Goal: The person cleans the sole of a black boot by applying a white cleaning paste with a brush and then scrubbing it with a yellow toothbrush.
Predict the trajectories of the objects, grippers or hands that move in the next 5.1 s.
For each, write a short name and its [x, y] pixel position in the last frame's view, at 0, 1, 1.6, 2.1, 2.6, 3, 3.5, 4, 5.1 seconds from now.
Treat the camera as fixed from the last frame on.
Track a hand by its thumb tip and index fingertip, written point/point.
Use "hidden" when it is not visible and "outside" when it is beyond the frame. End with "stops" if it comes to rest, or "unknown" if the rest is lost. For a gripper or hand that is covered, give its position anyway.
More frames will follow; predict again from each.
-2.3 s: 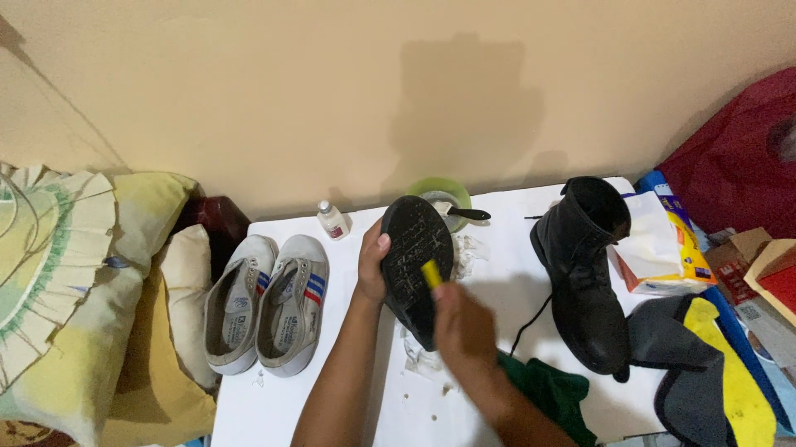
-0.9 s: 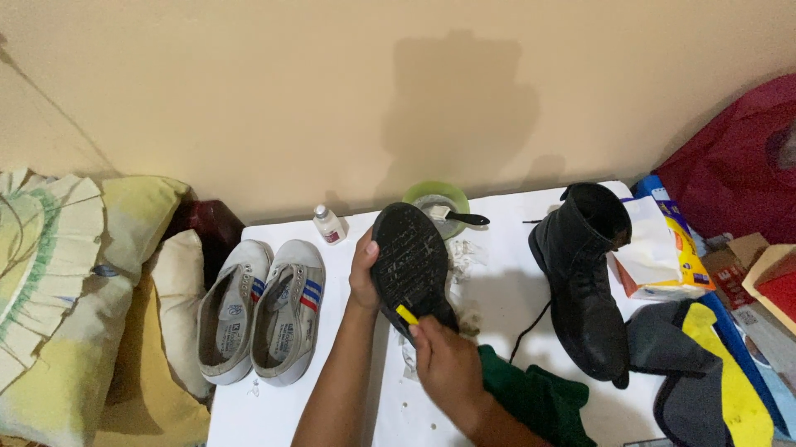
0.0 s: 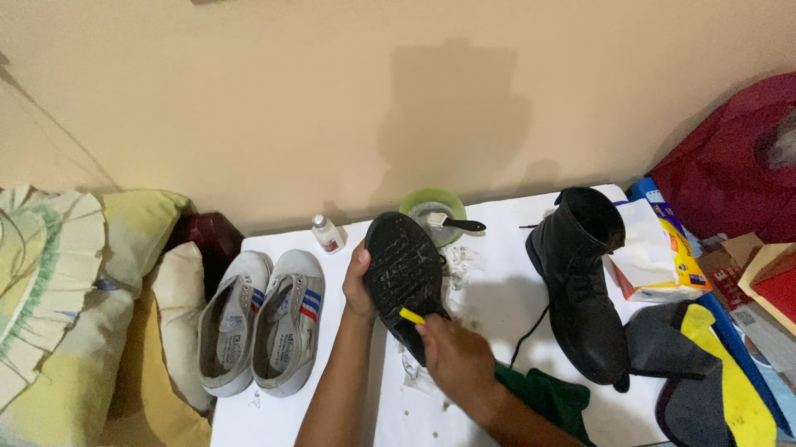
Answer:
yellow toothbrush: [417, 319] [424, 274] [438, 285] [437, 311] [435, 310] [429, 278] [440, 295] [416, 316] [419, 329]
left hand: [367, 254]/[389, 229] [375, 260]/[400, 230] [374, 260]/[398, 232] [371, 255]/[394, 230] [370, 254]/[395, 232] [377, 260]/[405, 231] [368, 255]/[393, 233] stops
right hand: [422, 332]/[431, 338] [429, 289]/[429, 293] [441, 299]/[448, 302] [439, 327]/[447, 331] [439, 324]/[444, 331] [433, 283]/[441, 284] [448, 301]/[454, 308] [421, 326]/[428, 334] [422, 337]/[436, 343]

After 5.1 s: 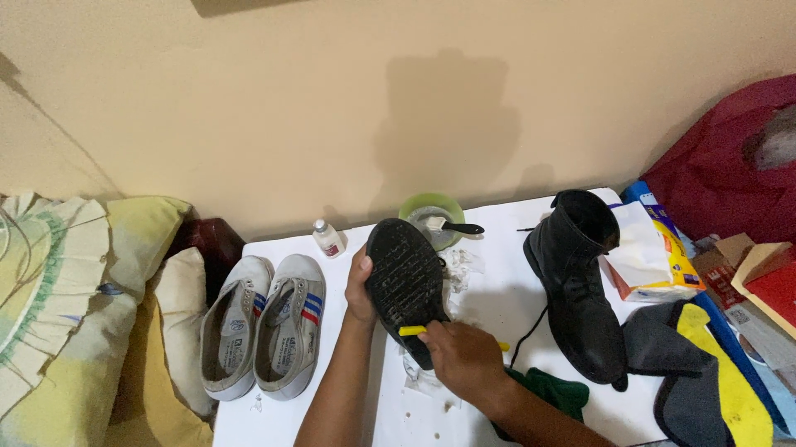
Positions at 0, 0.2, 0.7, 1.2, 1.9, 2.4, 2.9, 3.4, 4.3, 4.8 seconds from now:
black boot: [405, 288] [413, 290] [420, 293] [410, 294] [425, 296] [410, 298] [402, 297] [399, 289] stops
yellow toothbrush: [420, 330] [429, 301] [446, 271] [418, 265] [493, 263] [491, 311] [469, 287] [440, 280] [437, 275] [413, 302]
left hand: [369, 260]/[393, 236] [382, 262]/[405, 235] [392, 262]/[412, 235] [391, 262]/[413, 247] [402, 288]/[414, 240] [377, 274]/[398, 259] [354, 230]/[377, 224] [353, 224]/[378, 219] [354, 227]/[379, 221] [363, 231]/[390, 225]
right hand: [423, 338]/[437, 343] [435, 307]/[444, 312] [456, 280]/[454, 287] [423, 273]/[429, 285] [509, 262]/[490, 275] [497, 323]/[487, 310] [475, 301]/[480, 285] [451, 290]/[464, 284] [452, 282]/[462, 279] [423, 310]/[429, 294]

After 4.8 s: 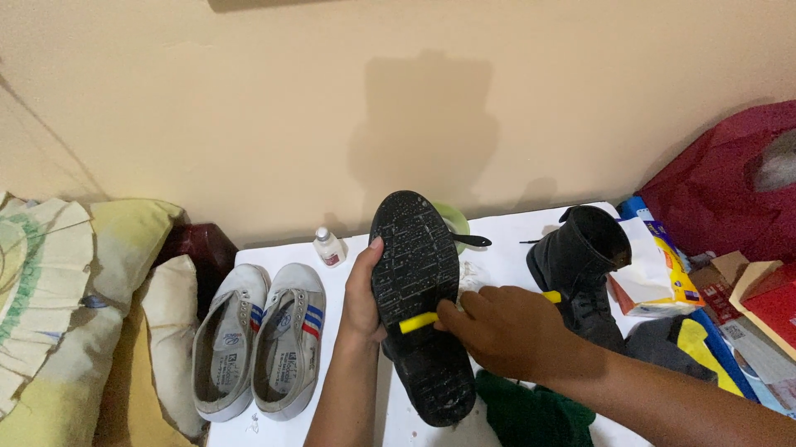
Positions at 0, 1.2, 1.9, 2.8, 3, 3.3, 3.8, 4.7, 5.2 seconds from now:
yellow toothbrush: [430, 319] [446, 308] [439, 322] [444, 302] [439, 324] [451, 312] [466, 307] [447, 310] [450, 312]
right hand: [441, 328]/[447, 311] [455, 319]/[469, 317] [450, 339]/[462, 328] [456, 315]/[463, 307] [461, 340]/[460, 325] [461, 327]/[467, 309] [470, 320]/[482, 310] [472, 327]/[468, 316] [474, 329]/[471, 317]

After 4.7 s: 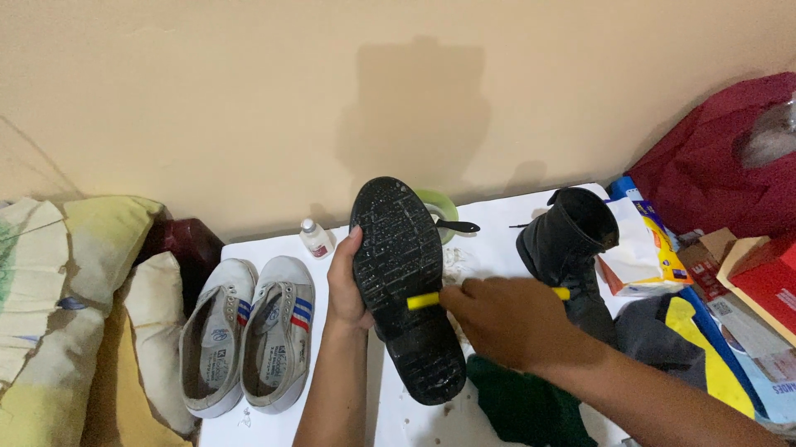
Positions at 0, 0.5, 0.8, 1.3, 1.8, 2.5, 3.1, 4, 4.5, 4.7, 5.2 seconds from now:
black boot: [404, 286] [407, 286] [384, 277] [326, 289] [341, 295] [378, 291] [388, 274] [383, 263] [386, 264] [388, 264] [412, 271]
yellow toothbrush: [434, 299] [438, 301] [463, 296] [406, 323] [443, 282] [441, 226] [429, 232] [443, 230] [456, 233] [467, 251] [446, 310]
left hand: [357, 233]/[386, 226] [362, 235]/[390, 224] [331, 231]/[356, 216] [249, 243]/[274, 214] [264, 237]/[297, 218] [337, 278]/[357, 243] [341, 253]/[368, 235] [327, 208]/[352, 196] [332, 207]/[359, 200] [337, 211]/[361, 202] [373, 219]/[397, 213]
right hand: [460, 315]/[456, 304] [463, 317]/[459, 304] [476, 300]/[484, 304] [413, 326]/[421, 345] [450, 285]/[435, 292] [459, 227]/[458, 226] [446, 227]/[441, 229] [458, 238]/[452, 231] [473, 249]/[464, 242] [493, 270]/[483, 264] [488, 305]/[457, 294]

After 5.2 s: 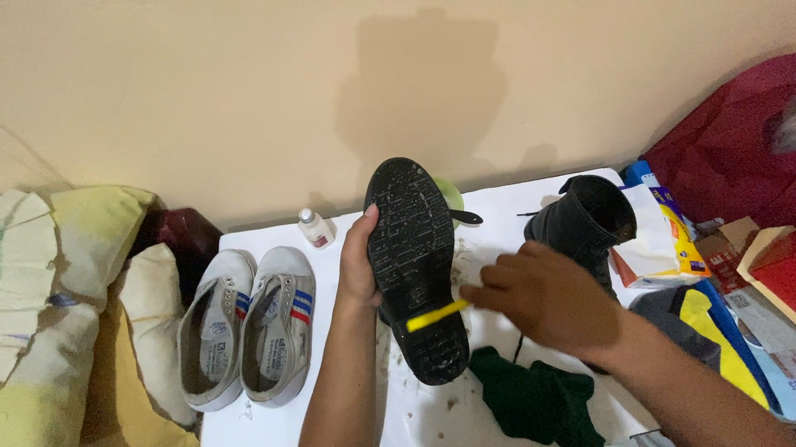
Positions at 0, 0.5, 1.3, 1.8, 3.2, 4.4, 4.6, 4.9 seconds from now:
black boot: [414, 267] [421, 270] [416, 273] [417, 273] [395, 262] [419, 263] [430, 278] [429, 277]
yellow toothbrush: [450, 309] [444, 322] [443, 320] [450, 317] [469, 320] [458, 343] [448, 347] [450, 350]
left hand: [372, 212]/[398, 205] [383, 206]/[414, 211] [376, 209]/[407, 209] [376, 211]/[406, 211] [347, 230]/[374, 217] [394, 246]/[406, 249] [414, 274]/[417, 274] [411, 266]/[414, 267]
right hand: [494, 304]/[461, 292] [482, 304]/[464, 311] [487, 296]/[465, 306] [488, 301]/[473, 306] [495, 305]/[489, 311] [469, 342]/[468, 338] [457, 344]/[458, 339] [459, 350]/[464, 346]

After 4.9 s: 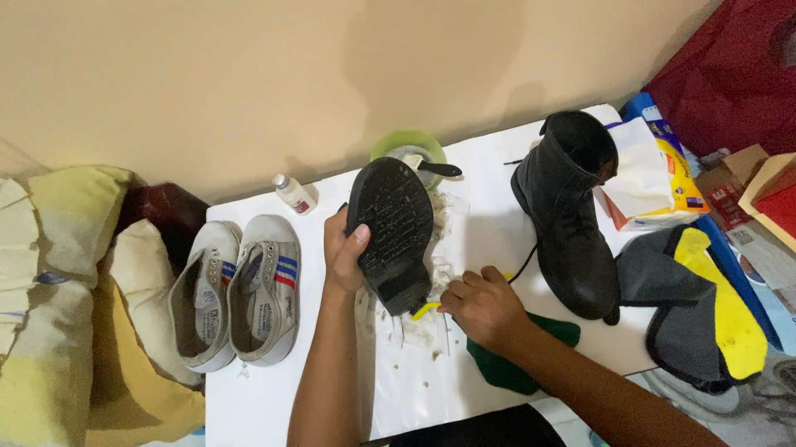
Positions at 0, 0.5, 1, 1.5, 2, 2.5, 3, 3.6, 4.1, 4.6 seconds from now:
yellow toothbrush: [433, 305] [443, 296] [443, 288] [438, 285] [432, 296] [426, 305] [418, 312] [411, 292] [415, 293] [414, 272]
right hand: [441, 305]/[447, 301] [451, 293]/[457, 292] [458, 288]/[455, 290] [455, 284]/[454, 291] [443, 302]/[451, 301] [432, 309]/[446, 304] [426, 319]/[440, 312] [421, 295]/[429, 294] [422, 297]/[431, 292] [426, 271]/[437, 273]

